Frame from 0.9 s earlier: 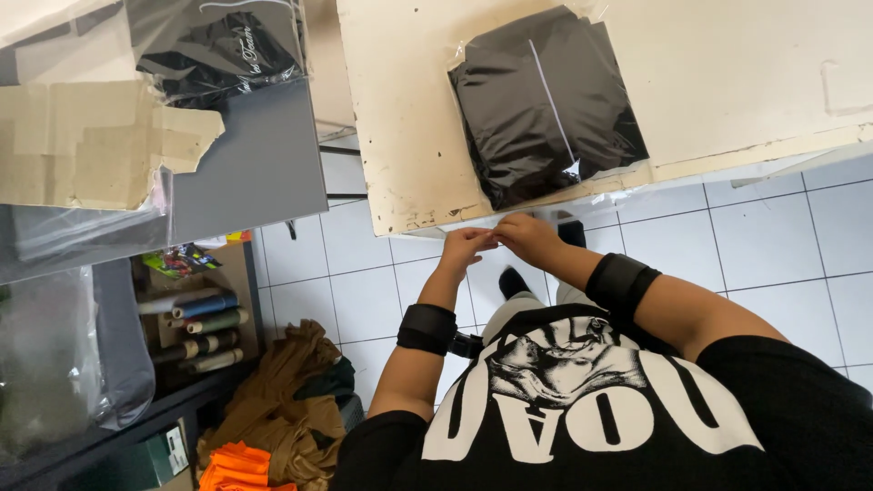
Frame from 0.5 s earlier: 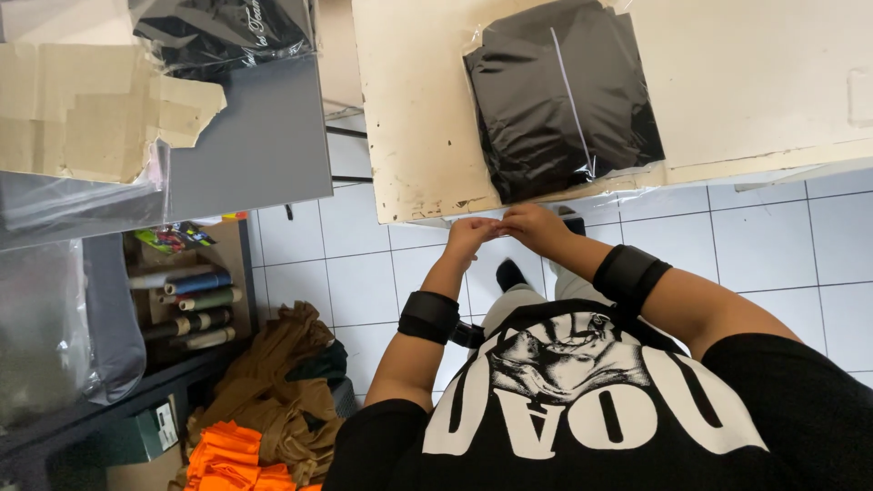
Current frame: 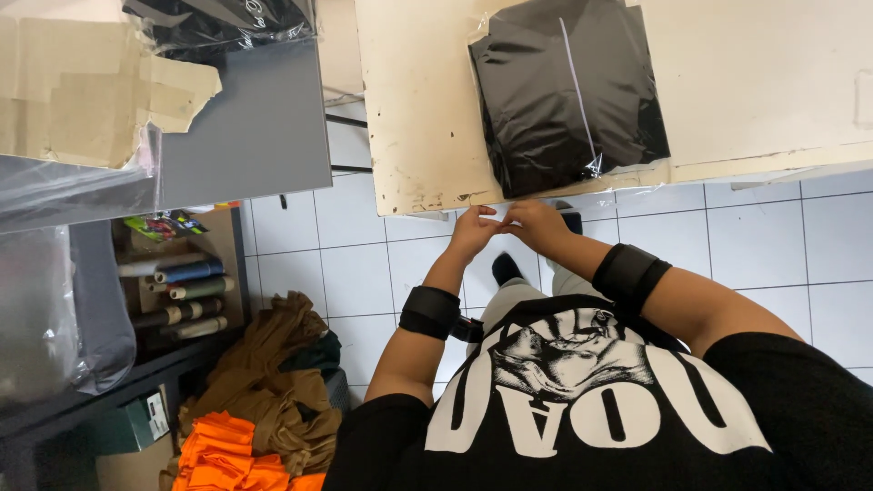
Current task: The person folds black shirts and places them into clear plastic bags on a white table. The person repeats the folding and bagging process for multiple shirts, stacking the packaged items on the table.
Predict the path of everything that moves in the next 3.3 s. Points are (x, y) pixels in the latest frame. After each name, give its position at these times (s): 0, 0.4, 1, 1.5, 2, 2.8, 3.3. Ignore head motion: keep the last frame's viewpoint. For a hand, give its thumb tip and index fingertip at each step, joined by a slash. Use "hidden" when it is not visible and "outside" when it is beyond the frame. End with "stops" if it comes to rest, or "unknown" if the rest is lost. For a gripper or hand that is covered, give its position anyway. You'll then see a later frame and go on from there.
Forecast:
left hand: (501, 225)/(494, 213) (498, 221)/(495, 212) (492, 208)/(494, 210) (492, 221)/(495, 217) stops

